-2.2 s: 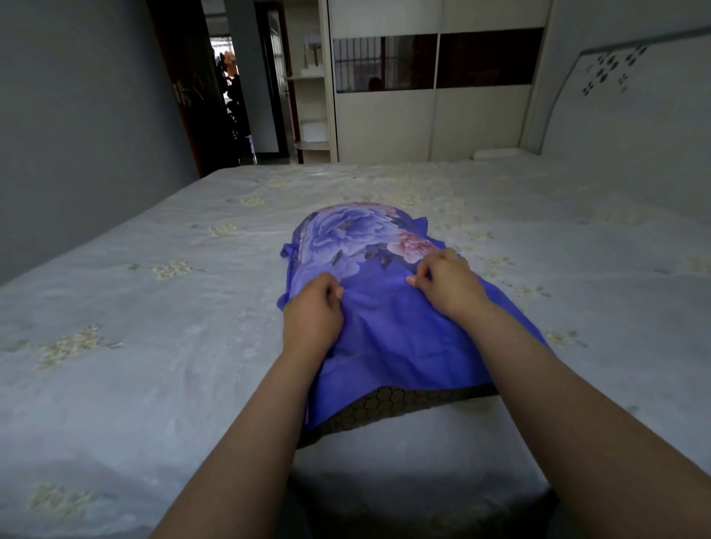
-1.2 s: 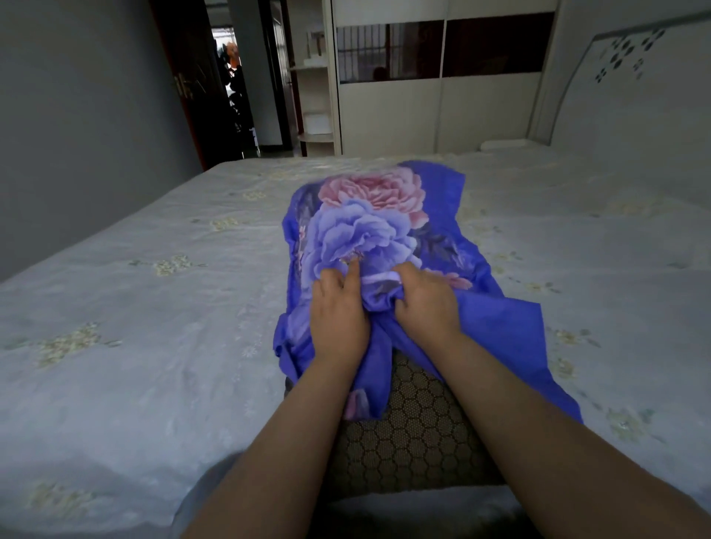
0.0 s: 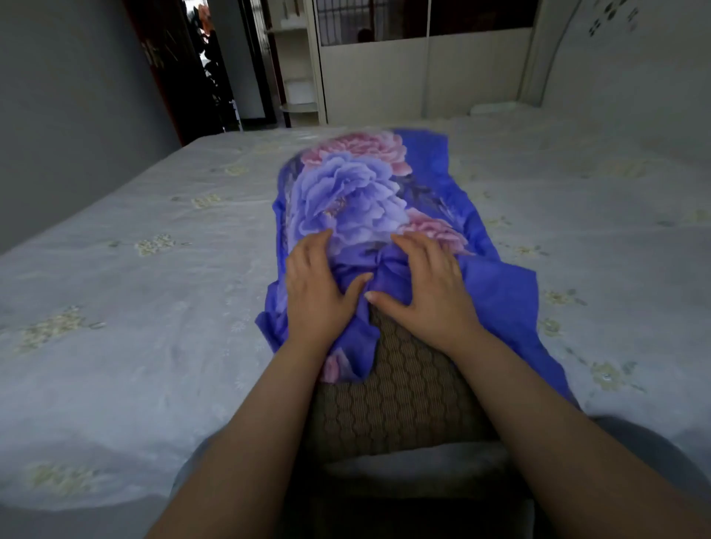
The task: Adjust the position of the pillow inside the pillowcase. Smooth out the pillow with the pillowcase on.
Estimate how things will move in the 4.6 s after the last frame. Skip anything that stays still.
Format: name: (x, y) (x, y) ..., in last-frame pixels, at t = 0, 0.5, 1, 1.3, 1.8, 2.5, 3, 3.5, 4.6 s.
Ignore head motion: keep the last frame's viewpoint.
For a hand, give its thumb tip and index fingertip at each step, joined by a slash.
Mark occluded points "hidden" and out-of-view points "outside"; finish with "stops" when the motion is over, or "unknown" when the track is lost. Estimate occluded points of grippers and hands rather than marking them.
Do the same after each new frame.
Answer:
purple floral pillowcase: (375, 233) (379, 250) (375, 297) (385, 298) (384, 296) (396, 295) (382, 302) (393, 285) (370, 203)
brown and paisley pillow: (400, 389) (393, 372) (412, 423) (468, 424) (465, 412) (390, 441) (401, 433) (388, 399) (350, 283)
left hand: (365, 274)/(329, 237) (338, 321)/(344, 316) (373, 440)/(337, 434) (363, 427)/(355, 418) (368, 438)/(350, 409) (378, 432)/(361, 425) (345, 425)/(330, 416) (349, 372)/(303, 327) (307, 308)/(275, 289)
right hand: (369, 293)/(397, 236) (441, 285)/(429, 281) (407, 394)/(418, 328) (496, 381)/(499, 398) (524, 319)/(544, 326) (564, 388)/(569, 372) (459, 336)/(515, 318) (478, 334)/(469, 321) (395, 307)/(447, 292)

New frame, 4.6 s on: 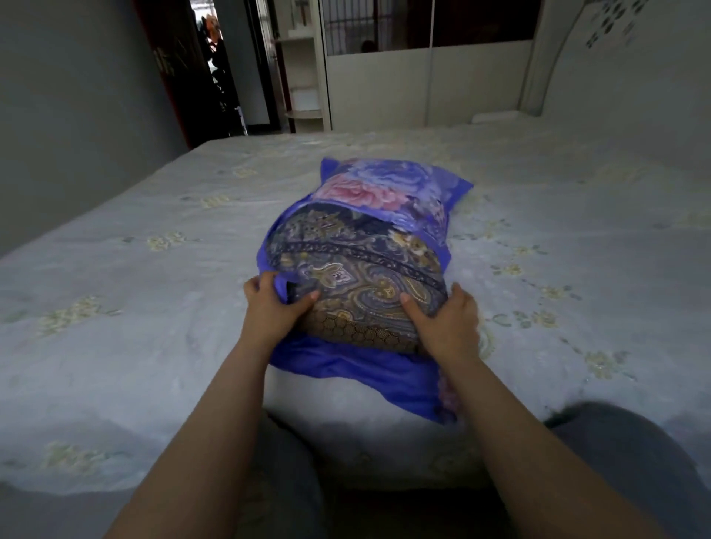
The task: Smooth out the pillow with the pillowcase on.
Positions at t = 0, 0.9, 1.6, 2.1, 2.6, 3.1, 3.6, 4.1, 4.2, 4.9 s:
purple floral pillowcase: (378, 198) (375, 203) (363, 227) (358, 229) (362, 230) (355, 232) (348, 215) (379, 320) (379, 319) (407, 300)
brown and paisley pillow: (358, 272) (424, 289) (449, 282) (443, 296) (430, 310) (441, 275) (443, 256) (457, 242) (457, 242) (476, 244)
left hand: (317, 295)/(286, 277) (341, 247)/(328, 269) (370, 300)/(358, 297) (346, 323)/(349, 325) (345, 317)/(350, 313) (321, 330)/(333, 319) (402, 286)/(418, 217) (407, 241)/(419, 193) (405, 239)/(416, 191) (411, 266)/(419, 228)
right hand: (400, 295)/(448, 283) (375, 304)/(376, 251) (362, 309)/(374, 260) (406, 252)/(408, 229) (509, 232)/(513, 223) (421, 323)/(416, 287) (432, 266)/(441, 242) (384, 310)/(392, 295) (398, 308)/(391, 302) (455, 288)/(456, 286)

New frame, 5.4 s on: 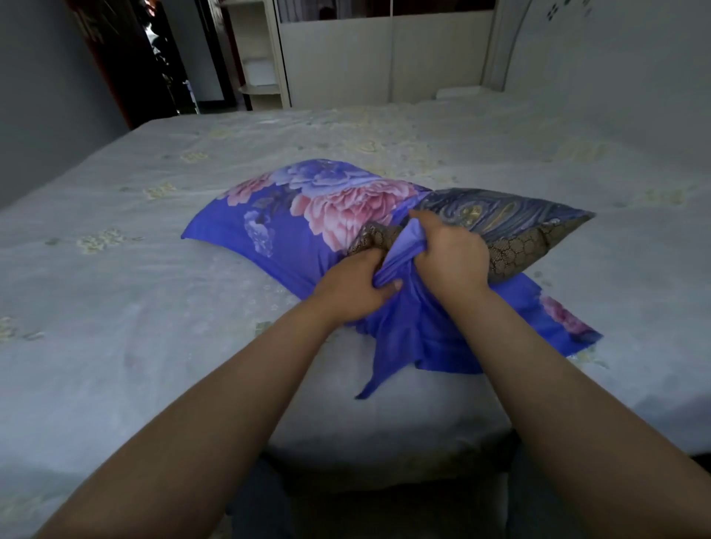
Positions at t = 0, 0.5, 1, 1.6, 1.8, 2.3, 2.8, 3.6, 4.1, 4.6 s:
purple floral pillowcase: (350, 228) (364, 230) (359, 231) (322, 310) (334, 328) (324, 309) (345, 303) (344, 280) (348, 264) (352, 273)
brown and paisley pillow: (478, 228) (497, 239) (466, 230) (376, 242) (388, 255) (344, 229) (330, 247) hidden hidden hidden
left hand: (401, 280)/(390, 262) (370, 253)/(382, 253) (420, 262)/(381, 282) (264, 246)/(259, 218) (367, 264)/(382, 212) (318, 230)/(343, 197) (362, 269)/(364, 280) (330, 297)/(323, 298) (319, 237)/(312, 232) (320, 233)/(311, 234)
right hand: (431, 241)/(421, 210) (425, 239)/(412, 218) (447, 252)/(503, 217) (447, 247)/(455, 232) (443, 276)/(460, 259) (375, 321)/(374, 269) (410, 233)/(412, 239) (399, 277)/(408, 290) (393, 254)/(392, 258) (378, 265)/(407, 282)

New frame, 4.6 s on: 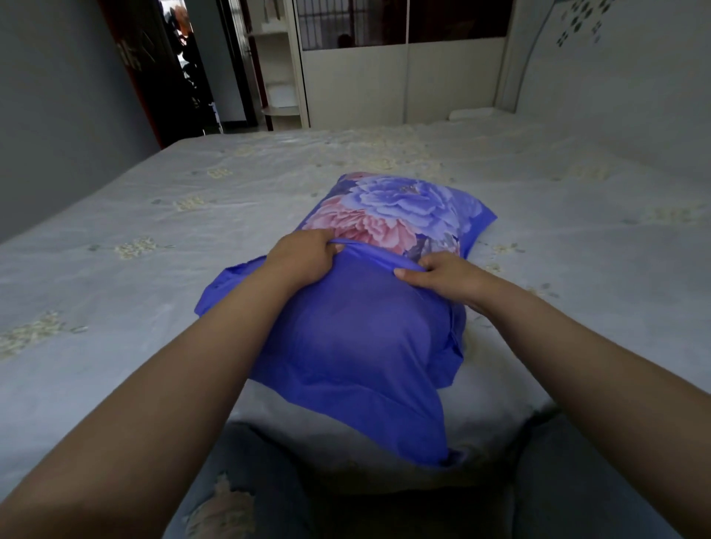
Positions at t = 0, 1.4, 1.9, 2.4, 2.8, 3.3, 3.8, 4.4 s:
purple floral pillowcase: (367, 278) (355, 286) (357, 289) (357, 289) (353, 290) (357, 294) (359, 299) (351, 296)
left hand: (339, 241)/(331, 243) (393, 312)/(391, 291) (381, 309)/(371, 315) (375, 307)/(364, 308) (379, 349)/(375, 342) (368, 323)/(366, 339) (386, 336)/(374, 342) (392, 385)/(404, 364)
right hand: (391, 270)/(417, 286) (405, 385)/(422, 362) (420, 365)/(419, 345) (418, 345)/(418, 344) (433, 328)/(422, 317) (394, 348)/(398, 360) (398, 351)/(404, 358) (401, 297)/(416, 277)

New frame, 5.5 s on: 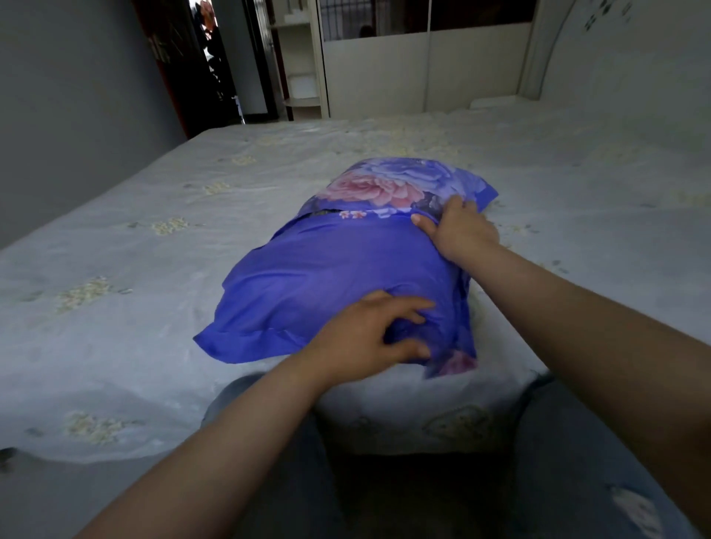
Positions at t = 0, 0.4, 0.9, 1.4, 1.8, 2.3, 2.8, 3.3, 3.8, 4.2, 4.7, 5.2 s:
purple floral pillowcase: (361, 250) (372, 257) (421, 240) (413, 248) (414, 243) (410, 239) (416, 241) (418, 240) (421, 249) (411, 252) (405, 255) (401, 254)
left hand: (421, 337)/(431, 304) (321, 254)/(292, 262) (420, 270)/(414, 267) (396, 333)/(395, 302) (372, 282)/(370, 306) (395, 285)/(377, 297) (388, 271)/(377, 285) (378, 260)/(364, 248) (355, 235)/(339, 234) (344, 234)/(337, 241) (336, 232)/(329, 233) (333, 245)/(330, 244)
right hand: (412, 215)/(453, 203) (418, 257)/(421, 224) (420, 260)/(437, 259) (412, 314)/(426, 320) (385, 269)/(405, 265) (409, 263)/(416, 267) (402, 346)/(401, 316) (391, 349)/(393, 334) (405, 394)/(402, 385) (331, 386)/(375, 400) (377, 343)/(374, 301) (423, 231)/(431, 210)

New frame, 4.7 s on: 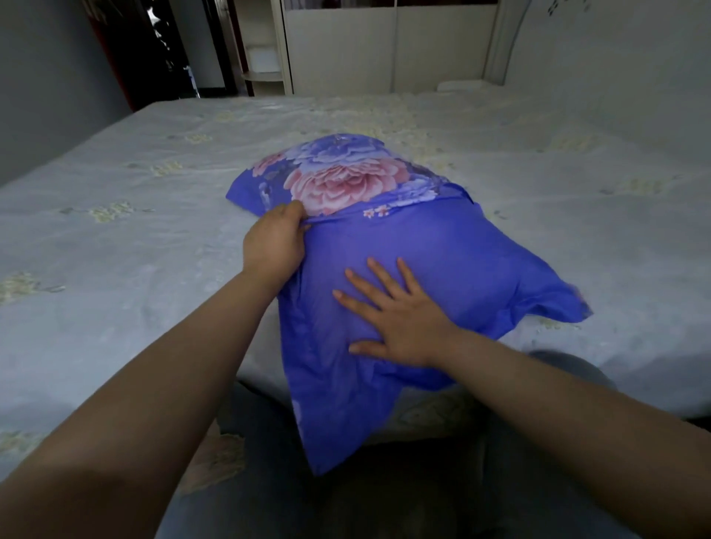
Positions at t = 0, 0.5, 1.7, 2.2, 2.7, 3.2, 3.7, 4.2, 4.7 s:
brown and paisley pillow: hidden hidden (347, 204) (363, 200) (379, 196) (395, 191) hidden hidden hidden
left hand: (303, 220)/(295, 221) (300, 234)/(297, 233) (310, 176)/(312, 185) (332, 209)/(319, 220) (355, 192)/(344, 198) (371, 161)/(371, 178) (390, 229)/(380, 228) (348, 251)/(335, 231) (286, 240)/(291, 237)
right hand: (350, 340)/(345, 294) (398, 219)/(405, 196) (342, 235)/(343, 222) (338, 232)/(333, 224) (381, 229)/(394, 197) (367, 261)/(356, 223) (419, 220)/(434, 200) (466, 220)/(463, 225) (479, 216)/(478, 232)

